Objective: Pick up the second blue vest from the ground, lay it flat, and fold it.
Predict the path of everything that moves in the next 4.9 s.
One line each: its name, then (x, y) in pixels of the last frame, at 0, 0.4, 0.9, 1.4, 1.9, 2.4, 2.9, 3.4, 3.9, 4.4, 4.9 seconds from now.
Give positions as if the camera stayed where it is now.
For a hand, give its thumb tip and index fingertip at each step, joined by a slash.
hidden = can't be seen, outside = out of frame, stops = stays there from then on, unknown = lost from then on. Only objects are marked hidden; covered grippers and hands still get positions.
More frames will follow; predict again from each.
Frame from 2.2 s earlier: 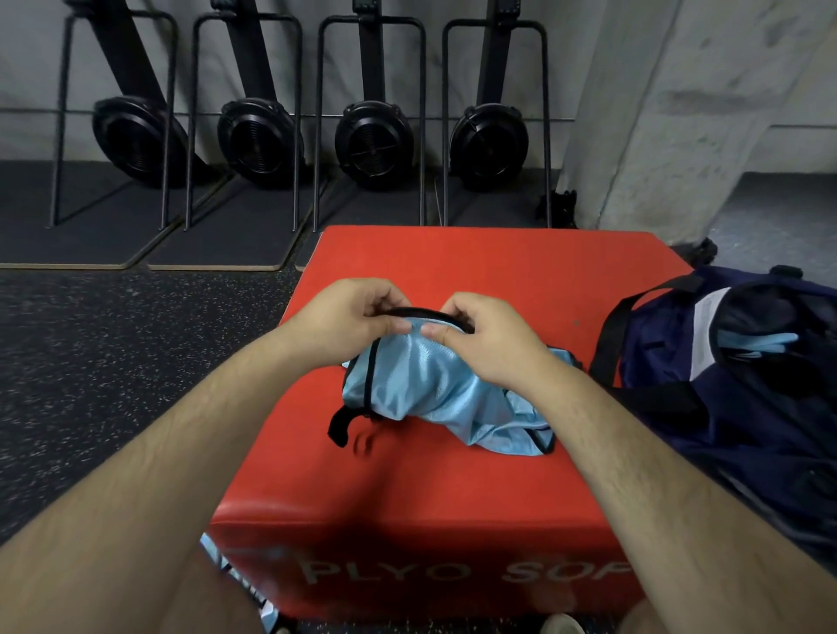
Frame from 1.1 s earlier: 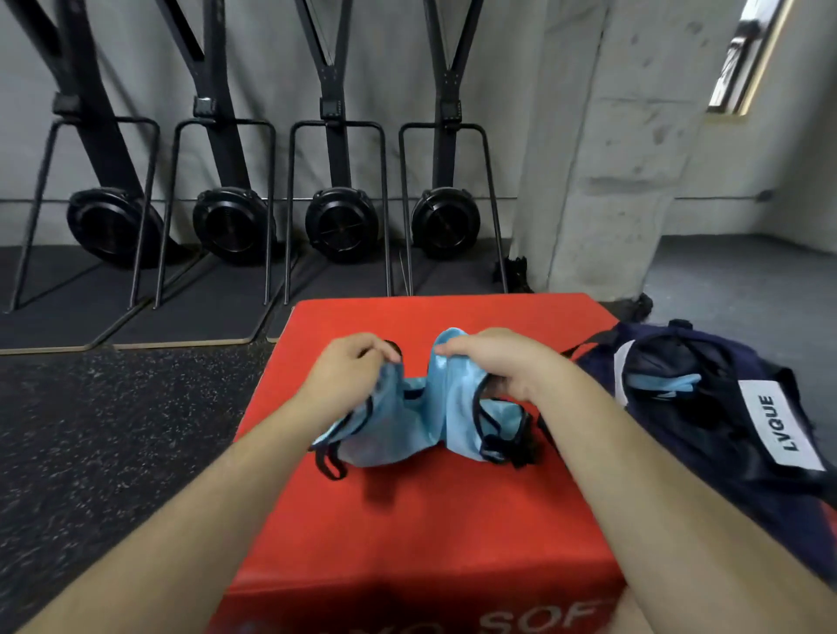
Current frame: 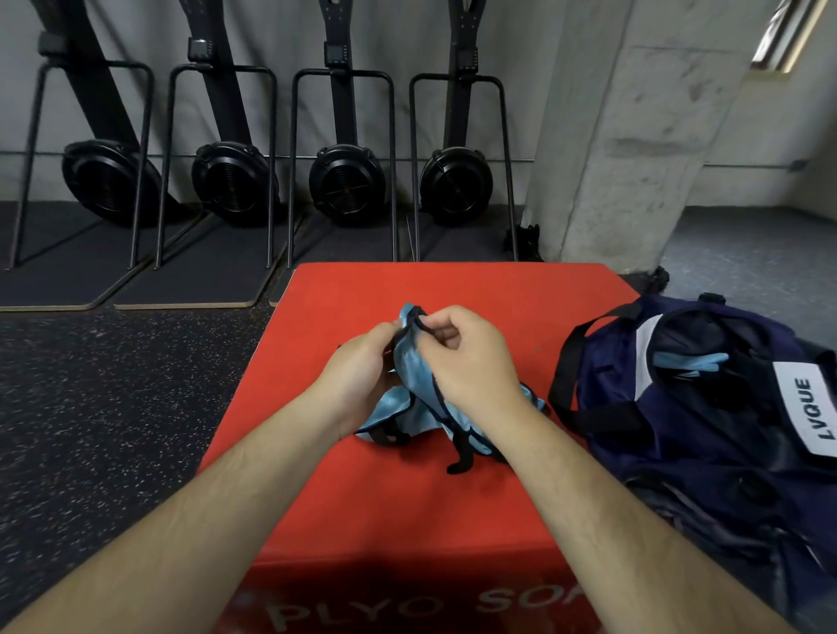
light blue vest with black trim: (421, 395) (420, 403) (409, 355) (407, 261) (391, 261) (410, 230) (390, 227) (390, 228) (383, 213) (400, 261) (389, 246)
left hand: (406, 327)/(430, 343) (423, 325)/(446, 344) (300, 268)/(298, 241) (138, 49)/(175, 55) (245, 16)/outside (183, 17)/(187, 26) (108, 46)/(157, 42) (171, 39)/(156, 50) (96, 90)/(153, 73) (198, 98)/(164, 117) (248, 197)/(243, 174)
right hand: (421, 334)/(417, 325) (418, 310)/(419, 336) (546, 285)/(544, 273) (645, 64)/(612, 58) (591, 42)/(613, 49) (608, 7)/(599, 21) (631, 73)/(594, 85) (534, 93)/(580, 78) (645, 96)/(592, 100) (594, 101)/(617, 117) (496, 197)/(524, 183)

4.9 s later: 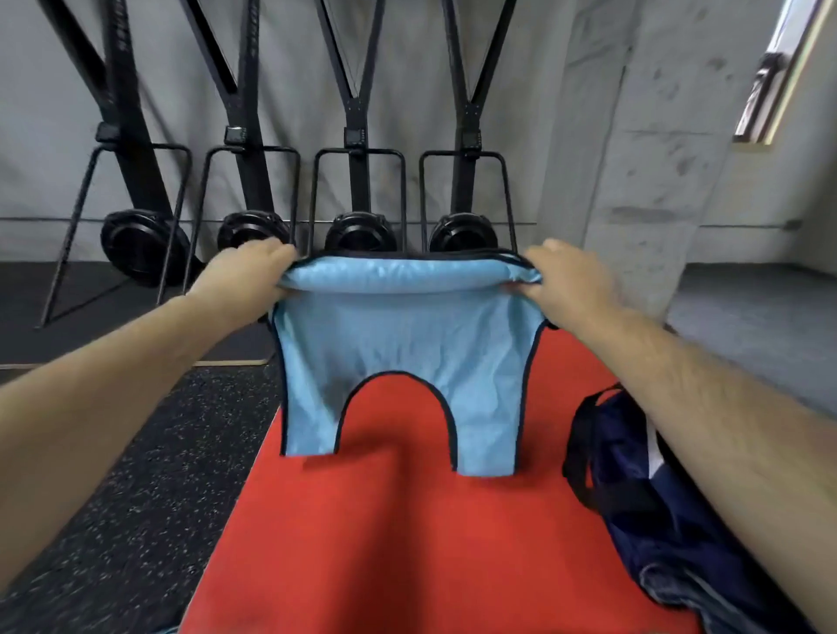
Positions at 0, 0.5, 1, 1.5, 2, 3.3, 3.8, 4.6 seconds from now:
light blue vest with black trim: (408, 329) (410, 428) (409, 393) (409, 423) (405, 476) (412, 492) (409, 473) (405, 474)
left hand: (284, 288)/(282, 269) (314, 468)/(329, 447) (344, 433)/(341, 416) (333, 488)/(332, 463) (295, 572)/(310, 550) (486, 555)/(483, 541) (531, 506)/(519, 485) (472, 489)/(464, 456)
right hand: (504, 287)/(529, 274) (503, 471)/(492, 447) (485, 431)/(475, 419) (500, 484)/(485, 472) (525, 560)/(515, 545) (568, 532)/(555, 532) (537, 494)/(546, 476) (482, 495)/(488, 469)

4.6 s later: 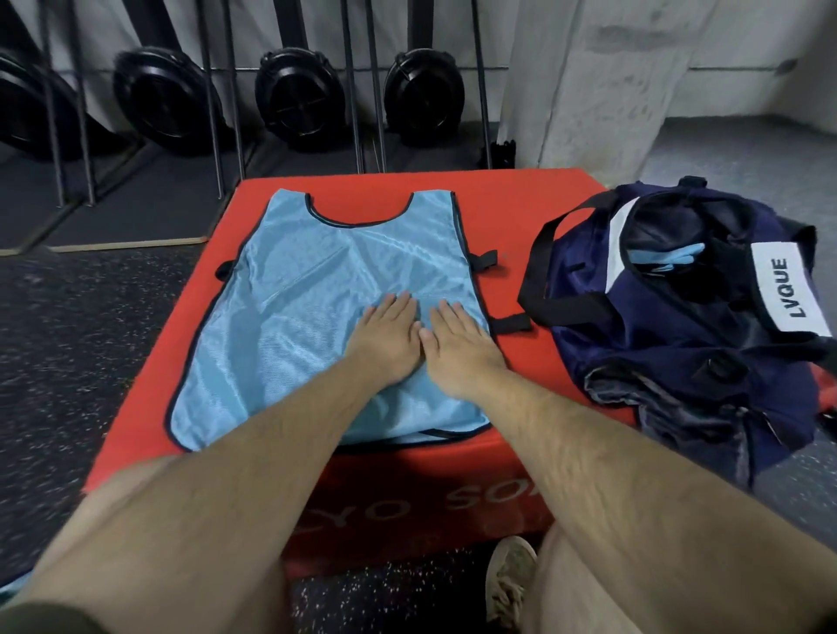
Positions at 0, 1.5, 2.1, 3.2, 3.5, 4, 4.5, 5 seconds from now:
light blue vest with black trim: (343, 314) (331, 318) (339, 318) (346, 318) (358, 321) (356, 320) (353, 331) (359, 326)
left hand: (417, 323)/(410, 294) (244, 340)/(239, 312) (210, 354)/(227, 326) (214, 301)/(211, 288) (242, 285)/(246, 271) (279, 276)/(291, 288) (285, 291)/(267, 269) (323, 328)/(317, 302)
right hand: (427, 327)/(436, 305) (264, 373)/(276, 332) (254, 339)/(255, 315) (237, 305)/(253, 299) (253, 301)/(258, 275) (303, 280)/(282, 275) (414, 284)/(428, 264) (401, 338)/(413, 308)

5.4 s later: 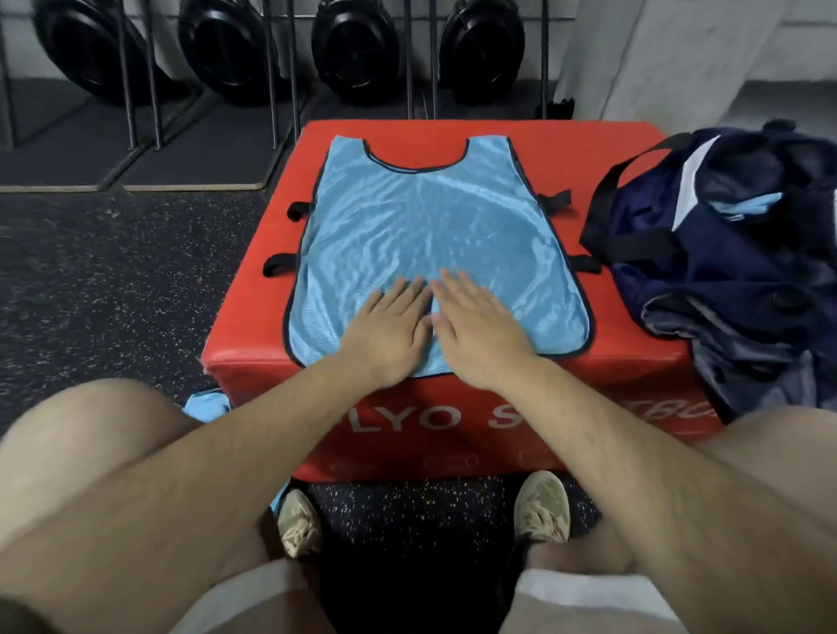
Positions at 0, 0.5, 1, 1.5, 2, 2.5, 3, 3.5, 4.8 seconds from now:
left hand: (426, 315)/(426, 284) (419, 398)/(422, 344) (386, 321)/(382, 312) (299, 302)/(310, 290) (234, 196)/(231, 220) (287, 147)/(253, 182) (345, 186)/(321, 202) (333, 180)/(330, 186) (345, 172)/(340, 175)
right hand: (440, 312)/(439, 278) (464, 383)/(467, 329) (519, 337)/(518, 325) (577, 285)/(564, 276) (634, 201)/(647, 225) (566, 193)/(576, 212) (515, 220)/(526, 198) (520, 187)/(518, 194) (506, 187)/(504, 171)

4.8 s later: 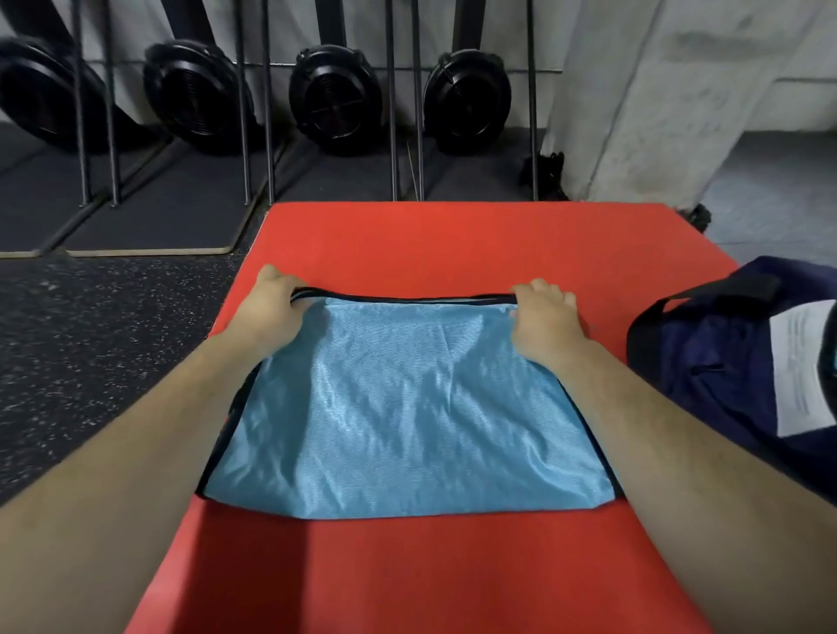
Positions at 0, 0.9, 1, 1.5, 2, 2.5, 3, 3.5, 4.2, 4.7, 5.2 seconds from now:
light blue vest with black trim: (412, 403) (432, 310) (465, 347) (407, 364) (417, 414) (423, 426) (438, 493) (459, 491) (464, 455) stops
left hand: (311, 296)/(306, 295) outside unknown
right hand: (519, 311)/(515, 288) outside unknown

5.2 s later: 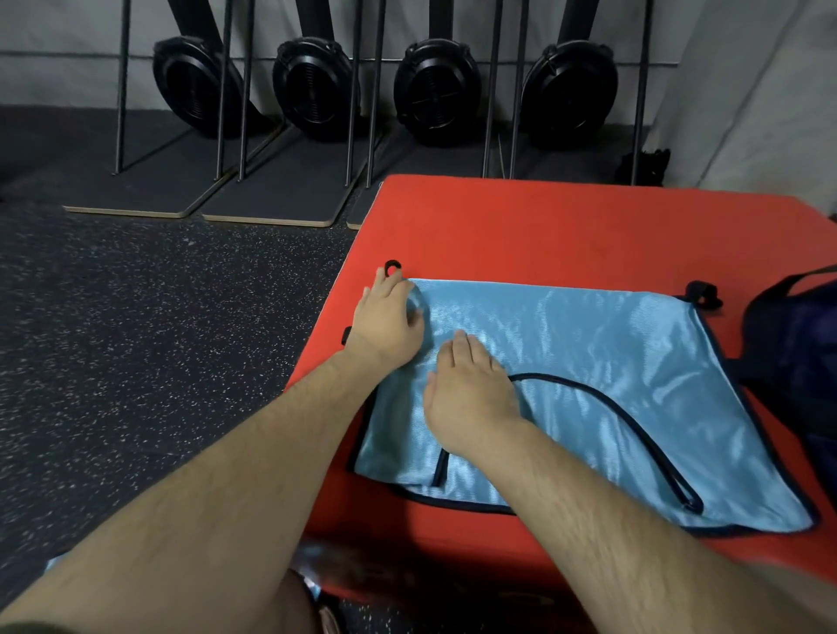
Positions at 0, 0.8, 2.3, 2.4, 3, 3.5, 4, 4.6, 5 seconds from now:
light blue vest with black trim: (565, 395) (563, 397) (549, 387) (527, 383) (486, 401) (515, 410) (502, 413) stops
left hand: (411, 309)/(411, 283) (380, 292)/(376, 280) (378, 292)/(372, 283) (358, 290)/(355, 271) (432, 254)/(450, 234) (564, 333)/(576, 317) (576, 326)/(579, 296) (500, 323)/(490, 312) (509, 327)/(490, 295)
right hand: (435, 371)/(452, 334) (436, 374)/(452, 334) (378, 424)/(380, 402) (369, 430)/(361, 407) (437, 429)/(421, 353) (572, 491)/(568, 437) (554, 448)/(555, 423) (553, 358)/(569, 298) (548, 318)/(563, 292)

